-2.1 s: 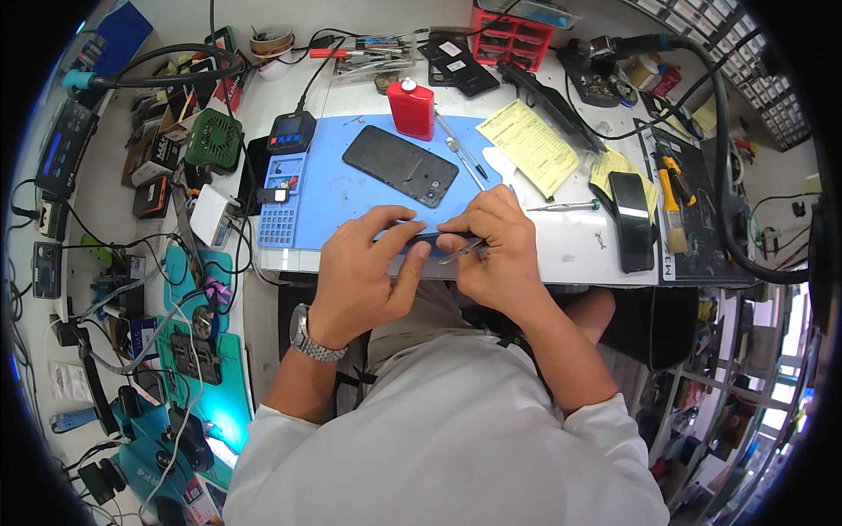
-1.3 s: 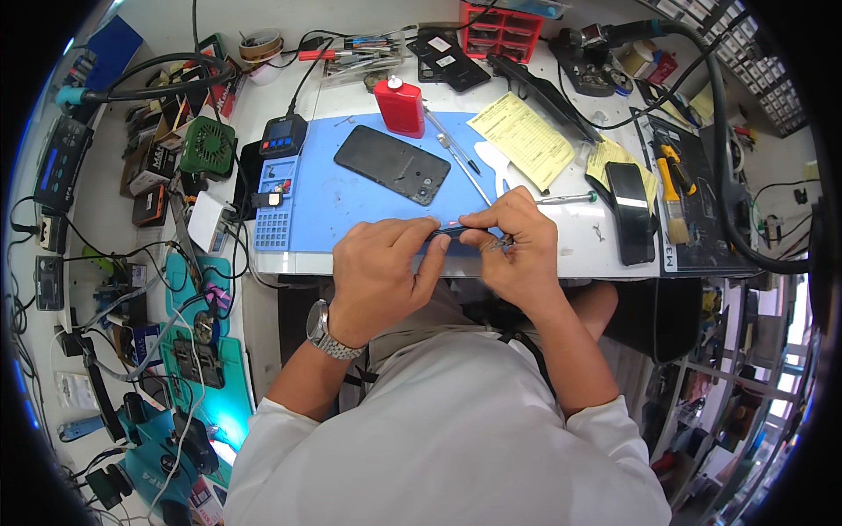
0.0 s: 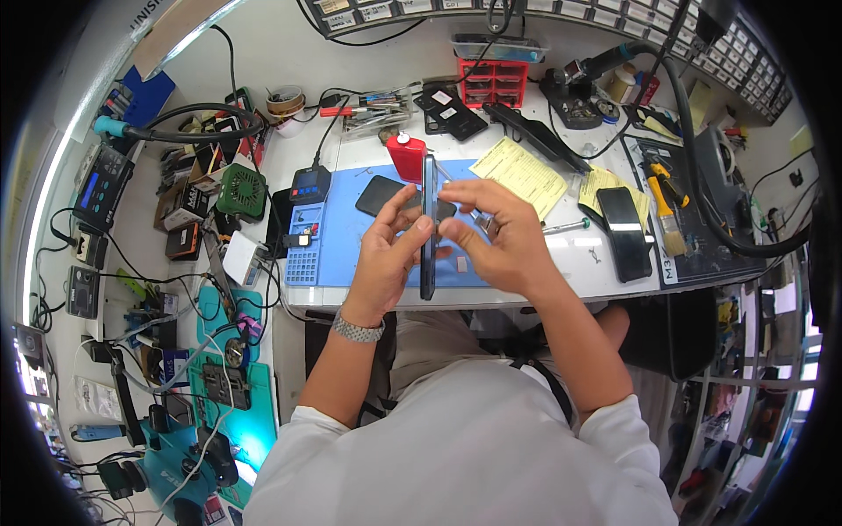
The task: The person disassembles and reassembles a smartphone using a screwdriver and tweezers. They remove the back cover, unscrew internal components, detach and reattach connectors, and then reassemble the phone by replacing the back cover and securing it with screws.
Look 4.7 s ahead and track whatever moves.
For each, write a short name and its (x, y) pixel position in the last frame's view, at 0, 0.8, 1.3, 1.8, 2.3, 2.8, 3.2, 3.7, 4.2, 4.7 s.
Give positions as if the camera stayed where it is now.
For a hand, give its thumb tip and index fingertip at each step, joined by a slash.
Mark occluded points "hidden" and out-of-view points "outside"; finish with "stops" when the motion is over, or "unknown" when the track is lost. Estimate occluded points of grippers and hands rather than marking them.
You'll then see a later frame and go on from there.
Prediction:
opened black smartphone: (429, 225) (433, 224) (450, 230) (449, 228) (439, 230) (443, 231) (433, 227) (441, 224) (456, 234) (485, 257)
metal tweezers: (483, 224) (487, 245) (476, 238) (474, 251) (463, 263) (486, 224) (476, 221) (493, 240) (531, 215) (519, 188)
left hand: (423, 220)/(413, 188) (434, 233)/(388, 167) (480, 258)/(425, 176) (478, 255)/(426, 180) (466, 261)/(406, 178) (459, 248)/(399, 184) (462, 250)/(409, 192) (468, 264)/(418, 188) (471, 269)/(432, 195) (484, 279)/(470, 212)
right hand: (441, 231)/(437, 192) (453, 265)/(440, 225) (469, 212)/(471, 189) (471, 223)/(474, 212) (461, 230)/(458, 209) (455, 228)/(451, 221) (457, 234)/(458, 228) (474, 217)/(466, 184) (493, 226)/(492, 213) (506, 220)/(504, 216)

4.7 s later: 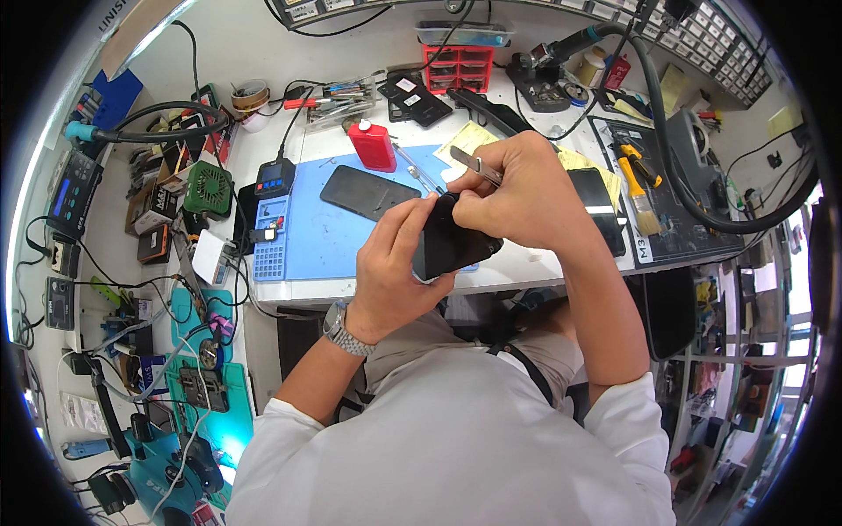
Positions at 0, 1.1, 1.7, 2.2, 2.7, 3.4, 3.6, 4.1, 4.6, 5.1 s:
opened black smartphone: (450, 241) (454, 239) (400, 202) (381, 221) (390, 228) (359, 222) (375, 222) (397, 244) (383, 240) (387, 239)
metal tweezers: (482, 168) (504, 162) (511, 227) (471, 240) (469, 226) (451, 224) (464, 221) (454, 216) (439, 228) (450, 217)
left hand: (451, 264)/(432, 195) (436, 264)/(445, 233) (394, 222)/(363, 179) (394, 202)/(367, 182) (395, 205)/(373, 182) (320, 200)/(366, 180) (345, 198)/(386, 185) (409, 241)/(406, 221) (393, 227)/(383, 213) (387, 233)/(391, 211)
right hand: (469, 202)/(468, 197) (494, 214)/(478, 208) (461, 241)/(454, 230) (431, 261)/(437, 254) (432, 252)/(436, 236) (405, 249)/(414, 248) (418, 244)/(428, 242) (419, 244)/(431, 239) (416, 249)/(421, 239) (431, 235)/(422, 242)

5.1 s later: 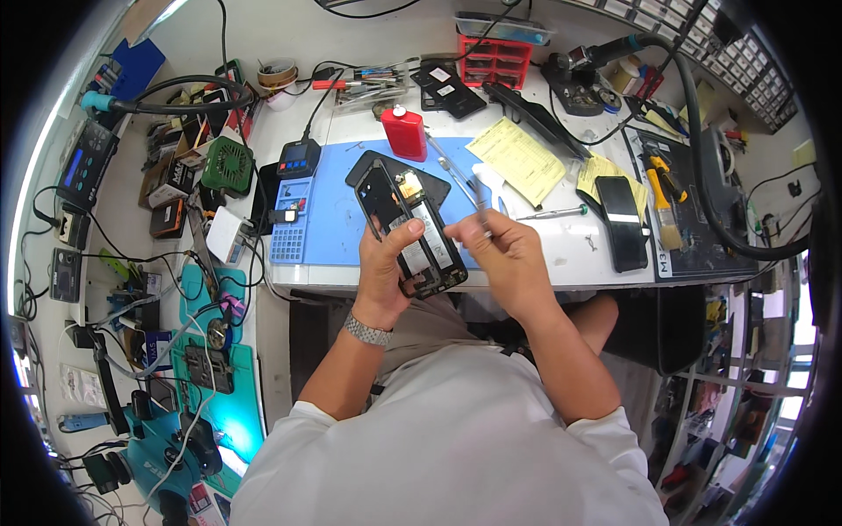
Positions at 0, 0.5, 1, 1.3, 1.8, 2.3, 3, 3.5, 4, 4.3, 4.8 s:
metal tweezers: (482, 213) (456, 243) (522, 200) (510, 204) (489, 197) (499, 194) (494, 194) (491, 195) (494, 218) (501, 237) (514, 257)
left hand: (415, 224)/(420, 201) (432, 235)/(420, 206) (424, 245)/(423, 202) (413, 242)/(423, 199) (398, 242)/(424, 212) (414, 242)/(427, 202) (419, 239)/(428, 203) (409, 224)/(435, 203) (408, 221)/(429, 205) (404, 218)/(432, 207) (401, 215)/(426, 204)
right hand: (461, 230)/(449, 236) (434, 254)/(435, 249) (518, 185)/(490, 199) (470, 202)/(474, 195) (455, 195)/(461, 191) (466, 191)/(472, 189) (462, 194)/(470, 191) (455, 199)/(463, 195) (455, 216)/(459, 214) (462, 232)/(469, 229) (472, 250)/(482, 247)

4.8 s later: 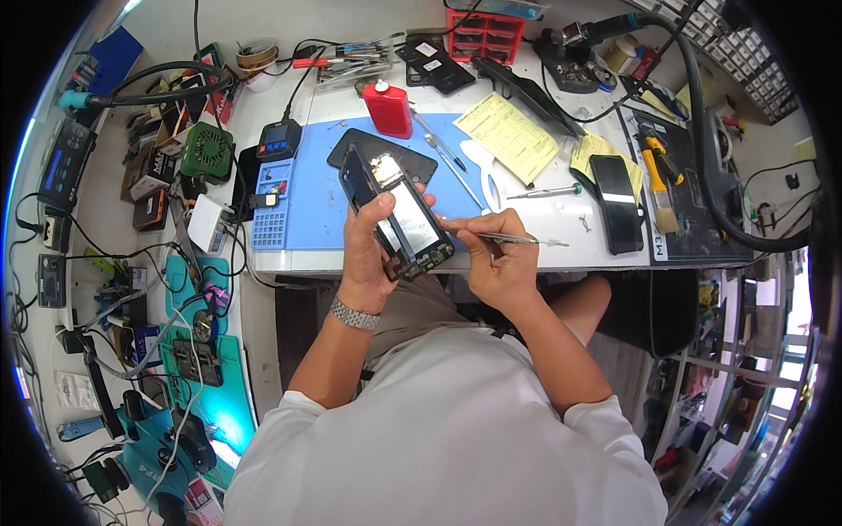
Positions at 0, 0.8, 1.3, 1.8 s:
metal tweezers: (505, 238) (524, 224) (465, 231) (467, 217)
left hand: (385, 195)/(412, 183) (380, 196)/(409, 182) (398, 197)/(403, 185) (336, 194)/(394, 168)
right hand: (460, 231)/(471, 228) (495, 217)/(492, 211) (439, 248)/(448, 242) (442, 235)/(449, 232)

